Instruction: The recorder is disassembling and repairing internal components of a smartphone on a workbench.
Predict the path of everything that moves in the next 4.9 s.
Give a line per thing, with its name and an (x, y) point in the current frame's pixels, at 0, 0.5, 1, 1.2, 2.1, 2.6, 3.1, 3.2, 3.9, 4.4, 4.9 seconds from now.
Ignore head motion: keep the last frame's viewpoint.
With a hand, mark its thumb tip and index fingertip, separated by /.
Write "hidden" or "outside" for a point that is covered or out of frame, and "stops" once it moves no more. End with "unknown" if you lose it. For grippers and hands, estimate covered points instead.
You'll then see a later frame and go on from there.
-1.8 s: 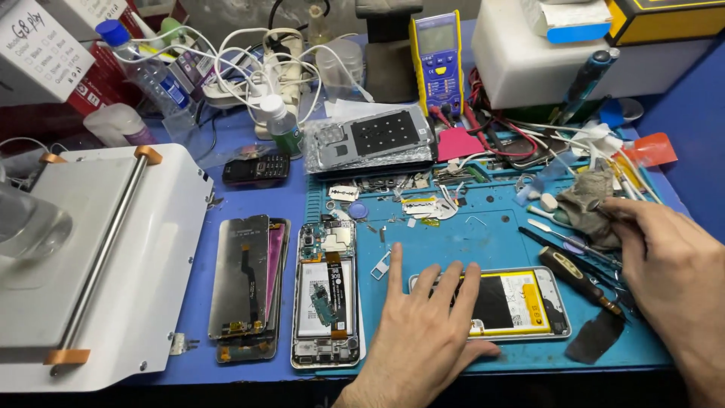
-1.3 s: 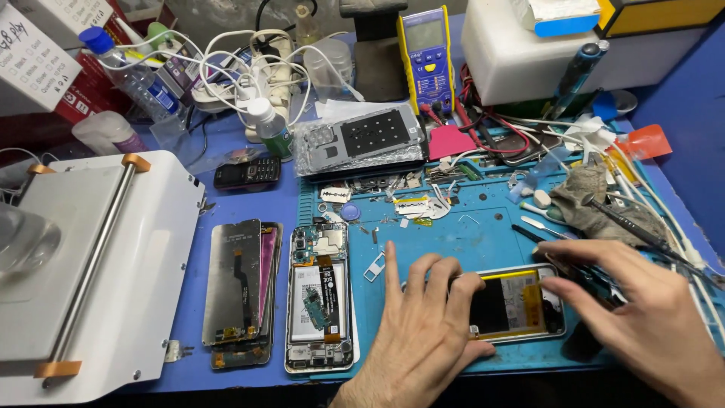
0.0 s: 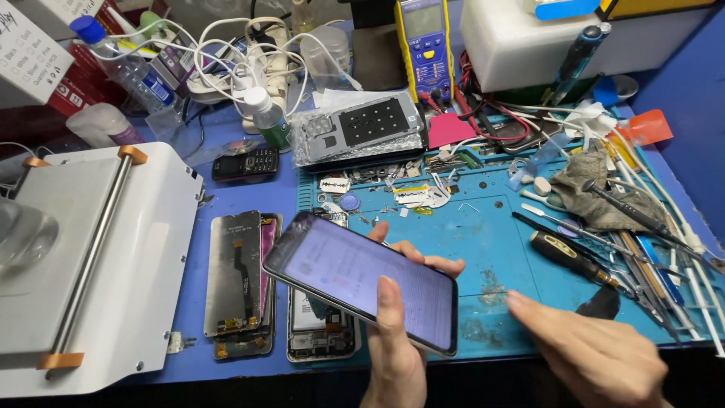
white-framed smartphone with yellow-edged battery: (362, 283) (394, 267) (412, 266) (450, 262) (453, 280) (456, 289) (511, 284) (507, 289) (489, 289) (488, 285) (488, 281)
thin metal spudger: (578, 231) (578, 231) (578, 231) (578, 231) (573, 222) (570, 218) (555, 222) (570, 227) (572, 267) (633, 264) (596, 262)
left hand: (390, 283)/(385, 227) (376, 277)/(428, 224) (457, 296)/(429, 237) (485, 318)/(477, 269) (398, 263)/(477, 237) (418, 267)/(494, 263) (505, 329)/(503, 272) (490, 329)/(500, 271) (466, 300)/(457, 268) (504, 294)/(481, 271) (502, 287)/(483, 269)
right hand: (542, 344)/(522, 303) (668, 264)/(695, 242) (680, 264)/(694, 245) (676, 283)/(683, 262) (676, 258)/(670, 223) (588, 255)/(593, 229) (545, 275)/(543, 236) (547, 277)/(545, 251) (561, 308)/(567, 288) (716, 261)/(684, 258) (652, 288)/(655, 279)

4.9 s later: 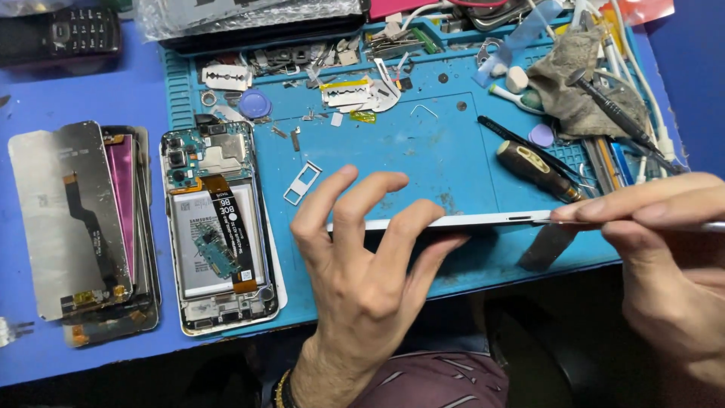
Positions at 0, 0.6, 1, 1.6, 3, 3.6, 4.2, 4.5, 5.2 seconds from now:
thin metal spudger: (634, 224) (601, 227) (591, 229) (587, 233) (584, 235) hidden hidden hidden hidden
left hand: (460, 233)/(438, 213) (454, 229)/(435, 212) (455, 229)/(433, 213) (453, 234)/(436, 212) (451, 231)/(437, 217) (446, 227)/(436, 211) stops
right hand: (622, 219)/(628, 208) (611, 231)/(635, 208) (603, 235)/(609, 221) (595, 244)/(613, 228) (581, 242)/(603, 221) (547, 261)/(583, 254) (582, 245)/(582, 235) (581, 250)/(592, 239) (552, 266)/(585, 253)

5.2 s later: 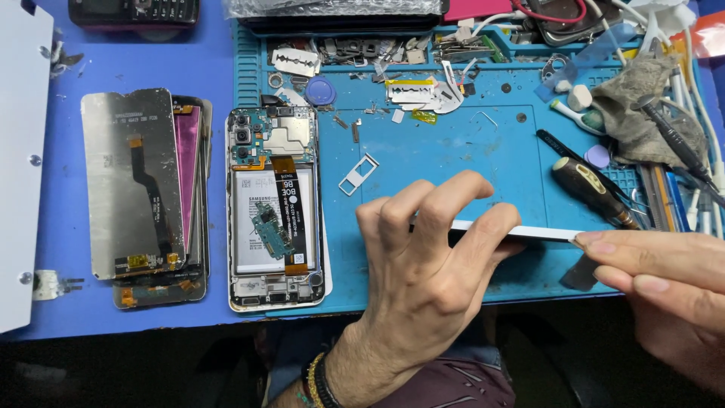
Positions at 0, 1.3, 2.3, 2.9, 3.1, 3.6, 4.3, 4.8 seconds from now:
white-framed smartphone with yellow-edged battery: (504, 233) (517, 238) (512, 238) (515, 238) (517, 239) (516, 239) (515, 235) (532, 241)
thin metal spudger: hidden outside hidden hidden hidden hidden hidden (688, 202)
left hand: (519, 229)/(513, 213) (523, 245)/(522, 223) (523, 246)/(527, 224) (525, 246)/(525, 227) (525, 247)/(528, 227) (526, 247)/(529, 227) (527, 242)/(523, 227) (537, 249)/(529, 220)
right hand: (607, 285)/(652, 276) (616, 266)/(647, 254) (601, 259)/(594, 253) (598, 276)/(600, 273) (603, 275)/(616, 272) (601, 285)/(573, 262) (599, 300)/(575, 276) (668, 200)/(681, 173)

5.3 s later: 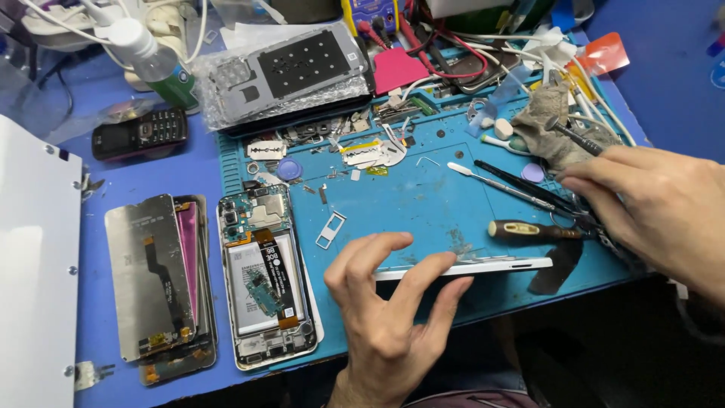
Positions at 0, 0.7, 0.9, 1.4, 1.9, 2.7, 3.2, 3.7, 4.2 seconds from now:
white-framed smartphone with yellow-edged battery: (462, 272) (455, 272) (451, 266) (449, 271) (450, 272) (453, 264) (404, 270) (399, 255) (404, 258)
round purple pry pick: (532, 172) hidden hidden hidden hidden hidden (527, 235) (487, 250) (486, 252)
left hand: (466, 280)/(450, 259) (450, 284)/(426, 260) (443, 281)/(419, 258) (439, 281)/(418, 263) (440, 282)/(421, 262) (420, 282)/(384, 232) (398, 275)/(338, 241) (315, 239)/(311, 235) (328, 246)/(327, 241)
right hand: (576, 187)/(566, 180) (567, 177)/(553, 155) (570, 171)/(557, 149) (555, 177)/(547, 167) (548, 192)/(572, 179) (580, 222)/(567, 191) (540, 250)/(536, 225) (494, 259)/(501, 239) (496, 270)/(499, 252)

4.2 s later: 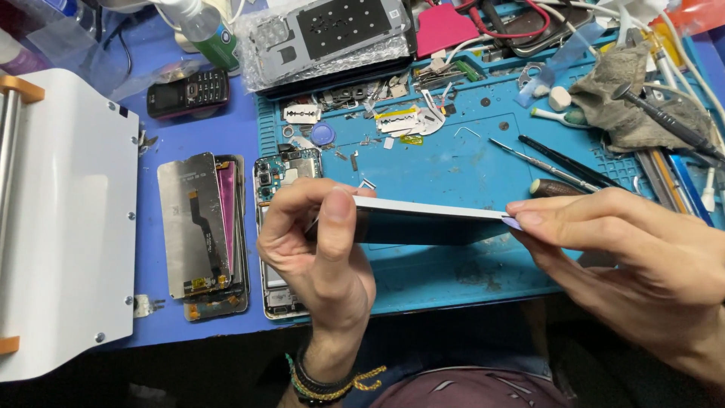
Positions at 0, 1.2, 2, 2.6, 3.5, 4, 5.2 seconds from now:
white-framed smartphone with yellow-edged battery: (419, 221) (423, 229) (500, 250) (489, 225) (506, 232) (511, 241) (599, 248)
round purple pry pick: (512, 223) (509, 230) (588, 233) (584, 219) (604, 239) (604, 242) (716, 201)
left hand: (342, 203)/(341, 199) (400, 194)/(396, 235) (540, 226)/(526, 223) (541, 203)/(485, 232) (543, 203)/(494, 234) (545, 209)/(497, 250) (543, 254)/(554, 236)
right hand: (522, 242)/(527, 224) (504, 240)/(517, 229) (568, 252)/(636, 240) (566, 242)/(626, 231) (582, 253)/(660, 244) (579, 255)/(657, 249) (680, 202)/(700, 172)

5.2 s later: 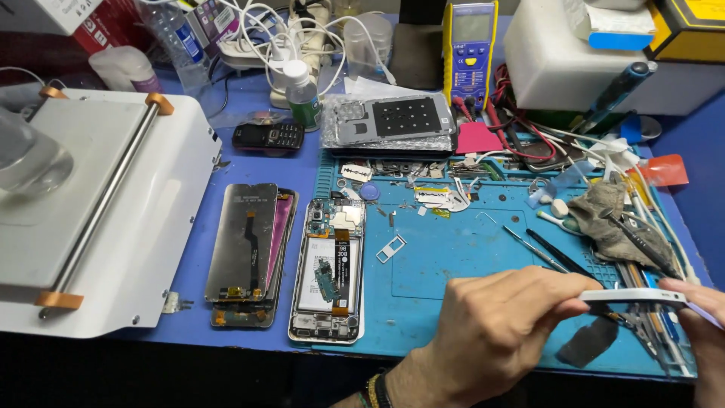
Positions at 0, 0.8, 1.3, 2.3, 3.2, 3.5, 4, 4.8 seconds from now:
white-framed smartphone with yellow-edged battery: (623, 301) (506, 301) (503, 301) (501, 310) stops
round purple pry pick: (702, 314) (591, 327) (594, 322) (601, 330) (598, 332) (599, 334) (608, 331) (608, 331)
left hand: (580, 301)/(589, 289) (589, 295)/(551, 298) (591, 299)/(560, 297) (585, 311)/(570, 320) stops
right hand: (672, 310)/(688, 286) (582, 328)/(604, 335) (588, 332)/(610, 332) (591, 340)/(619, 341) (586, 335)/(610, 340) (585, 336)/(610, 338) (594, 335)/(631, 337) (595, 336)/(632, 339)

